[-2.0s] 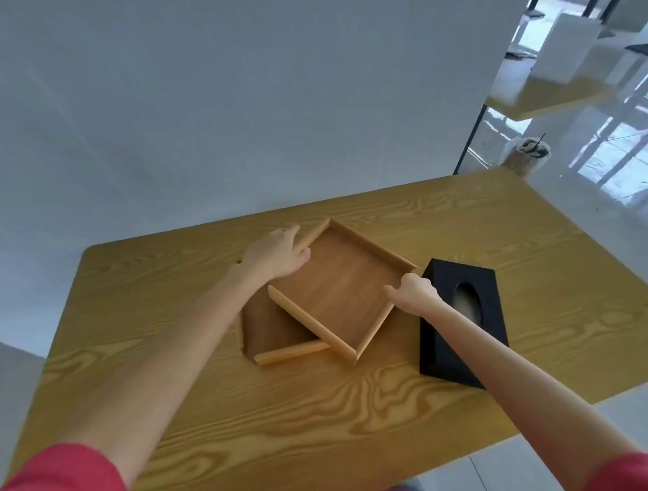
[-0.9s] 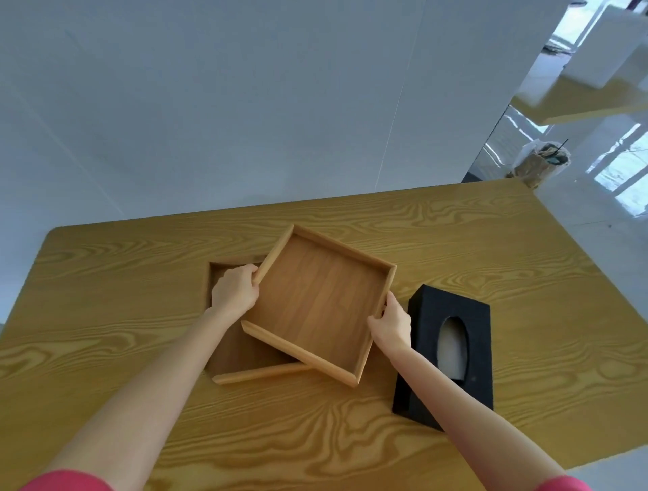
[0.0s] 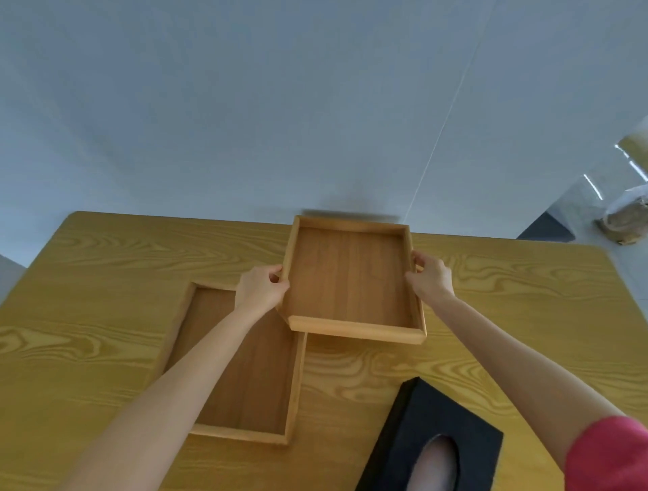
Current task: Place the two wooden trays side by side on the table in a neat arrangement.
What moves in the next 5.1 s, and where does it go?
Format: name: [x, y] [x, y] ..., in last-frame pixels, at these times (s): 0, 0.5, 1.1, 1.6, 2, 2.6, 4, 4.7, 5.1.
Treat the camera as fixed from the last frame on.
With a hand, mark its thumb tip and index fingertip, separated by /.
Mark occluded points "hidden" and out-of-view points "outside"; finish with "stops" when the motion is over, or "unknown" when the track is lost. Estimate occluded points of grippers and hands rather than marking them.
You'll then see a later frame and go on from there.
square wooden tray: [239, 360] [239, 360] [239, 360] [221, 350] [204, 326] [205, 324] [207, 330] [207, 322] [215, 317]
left hand: [287, 275]/[281, 259] [294, 267]/[287, 255] [313, 342]/[289, 319] [288, 358]/[286, 339] [222, 369]/[232, 350] [221, 372]/[231, 351] [115, 318]/[121, 309] [158, 389]/[167, 346] [172, 388]/[185, 363]
right hand: [413, 274]/[415, 249] [410, 265]/[412, 243] [351, 327]/[344, 303] [362, 315]/[347, 303] [357, 322]/[343, 309] [316, 337]/[306, 315] [234, 351]/[257, 320] [195, 410]/[212, 362] [223, 417]/[228, 382]

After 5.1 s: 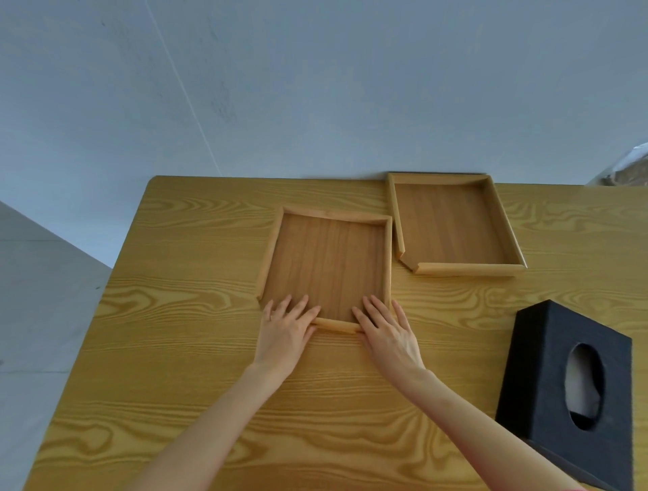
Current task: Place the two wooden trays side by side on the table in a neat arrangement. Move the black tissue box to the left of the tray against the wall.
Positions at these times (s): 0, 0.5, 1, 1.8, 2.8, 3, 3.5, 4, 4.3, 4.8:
square wooden tray: [327, 268] [334, 228] [337, 218] stops
black tissue box: [571, 390] [571, 390] [571, 390] [571, 390] [572, 394] [545, 391] [410, 356] [383, 354] [377, 351] [334, 326]
left hand: [315, 329]/[317, 309] [328, 276]/[331, 261] [334, 266]/[335, 248] [417, 314]/[401, 267] [567, 391]/[523, 339] [529, 383]/[506, 331] [388, 328]/[407, 290] [353, 331]/[341, 284] [329, 356]/[303, 336] [277, 330]/[267, 318]
right hand: [362, 352]/[361, 322] [375, 281]/[364, 255] [375, 262]/[366, 238] [444, 308]/[449, 261] [583, 347]/[566, 300] [568, 353]/[560, 305] [442, 343]/[467, 304] [432, 338]/[451, 308] [442, 358]/[435, 340] [393, 328]/[385, 316]

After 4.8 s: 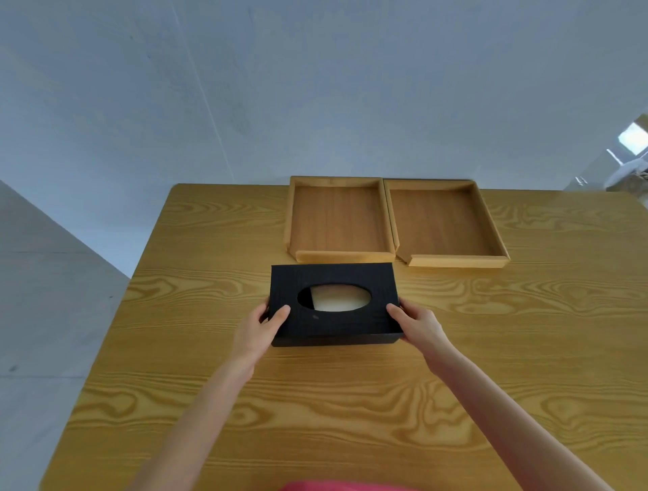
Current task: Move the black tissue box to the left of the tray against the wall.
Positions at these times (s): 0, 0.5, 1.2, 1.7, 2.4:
black tissue box: [334, 302] [247, 240] [212, 221] [212, 222] [203, 193]
left hand: [284, 304]/[276, 297] [196, 239]/[186, 234] [169, 217]/[169, 213] [202, 243]/[192, 227] [188, 212]/[184, 191]
right hand: [386, 302]/[380, 295] [298, 239]/[295, 234] [245, 225]/[253, 215] [244, 258]/[242, 224] [230, 209]/[223, 183]

